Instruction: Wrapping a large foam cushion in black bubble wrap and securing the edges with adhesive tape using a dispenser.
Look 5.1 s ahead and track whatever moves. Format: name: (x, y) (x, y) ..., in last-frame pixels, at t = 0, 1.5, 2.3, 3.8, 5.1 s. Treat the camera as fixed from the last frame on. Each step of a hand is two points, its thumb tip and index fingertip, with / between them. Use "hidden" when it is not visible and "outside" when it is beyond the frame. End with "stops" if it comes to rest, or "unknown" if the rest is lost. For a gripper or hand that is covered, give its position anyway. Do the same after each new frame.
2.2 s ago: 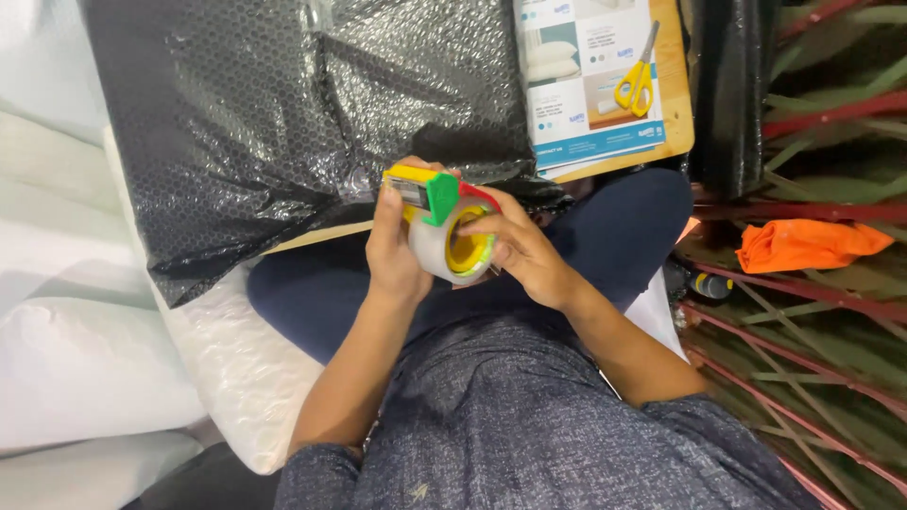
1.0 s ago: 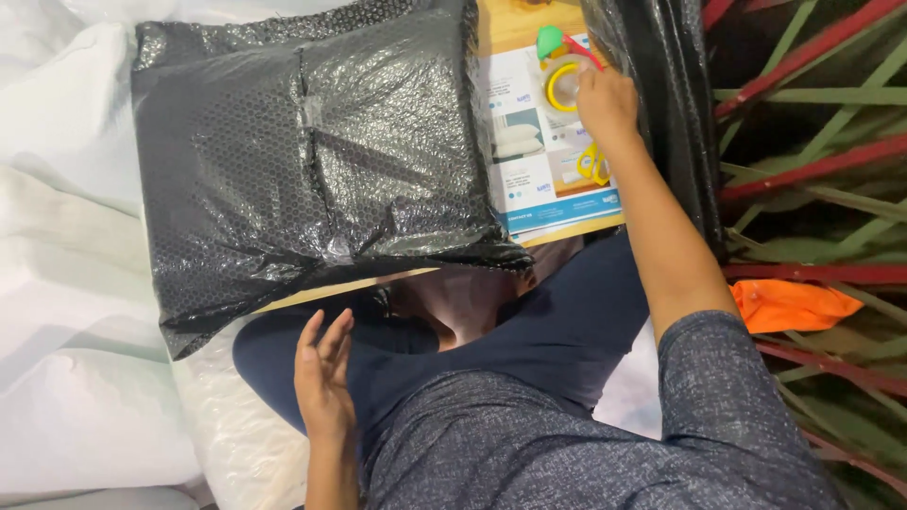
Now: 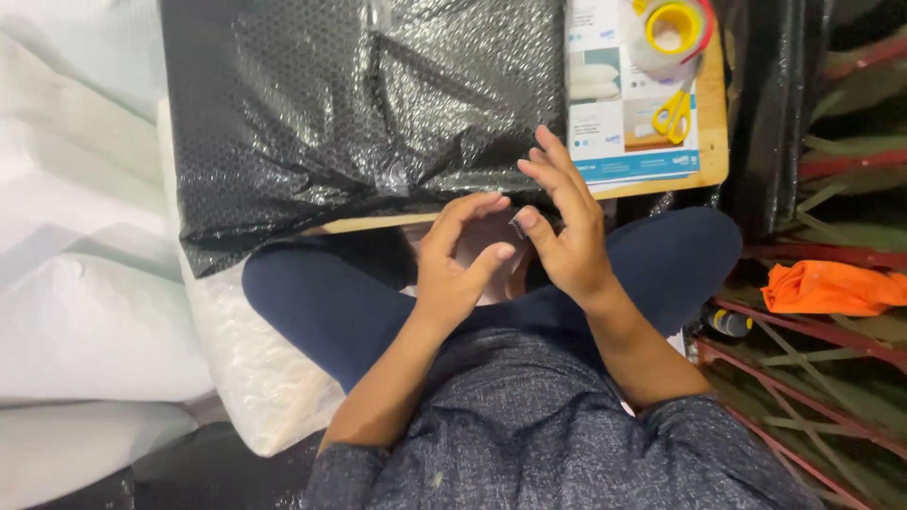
strip of clear tape: (516, 220) (477, 245) (518, 231) (621, 153) (601, 146)
cushion in black bubble wrap: (366, 99) (366, 99) (366, 99) (369, 80) (373, 68)
left hand: (519, 248)/(499, 198) (474, 252)/(472, 230) (509, 260)/(495, 220) (538, 189)/(535, 161) (575, 155)/(559, 107)
right hand: (516, 209)/(520, 158) (482, 239)/(482, 240) (540, 237)/(538, 231) (580, 161)/(619, 136) (567, 151)/(605, 135)

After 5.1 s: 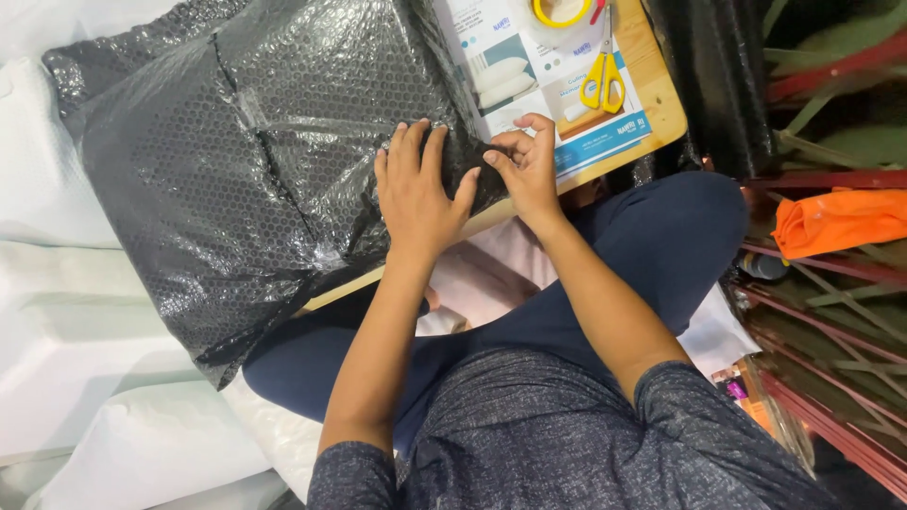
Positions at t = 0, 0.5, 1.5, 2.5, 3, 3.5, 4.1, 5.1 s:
strip of clear tape: (522, 133) (519, 135) (502, 128) (506, 132) (502, 125) (474, 134) stops
left hand: (479, 170)/(443, 128) (481, 167)/(441, 137) (464, 138)/(430, 140) (458, 155)/(439, 137) stops
right hand: (489, 151)/(522, 120) (489, 154)/(519, 127) (476, 149)/(508, 113) (486, 141)/(519, 112) (493, 127)/(505, 116) (473, 136)/(478, 139) (464, 134)/(471, 136) (479, 139)/(486, 128)

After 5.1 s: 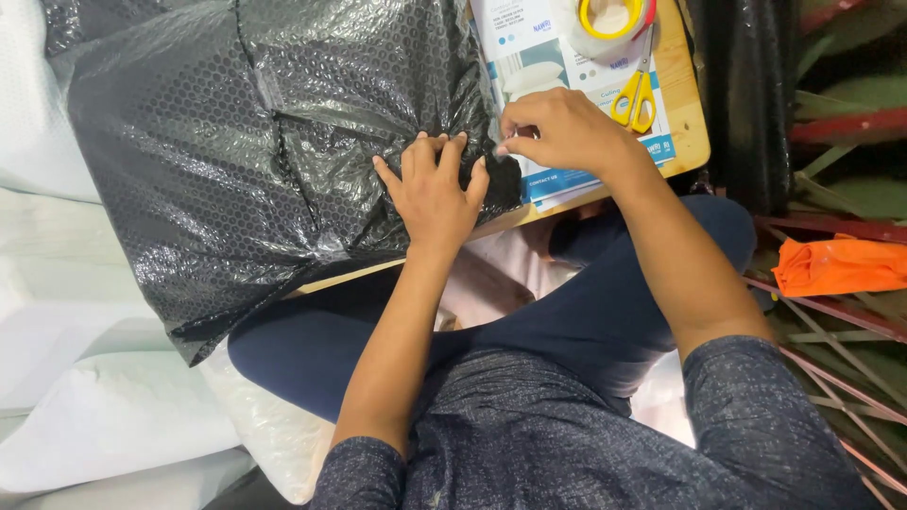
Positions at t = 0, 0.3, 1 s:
right hand: (506, 150)/(516, 139) (493, 147)/(503, 134) (488, 149)/(508, 112)

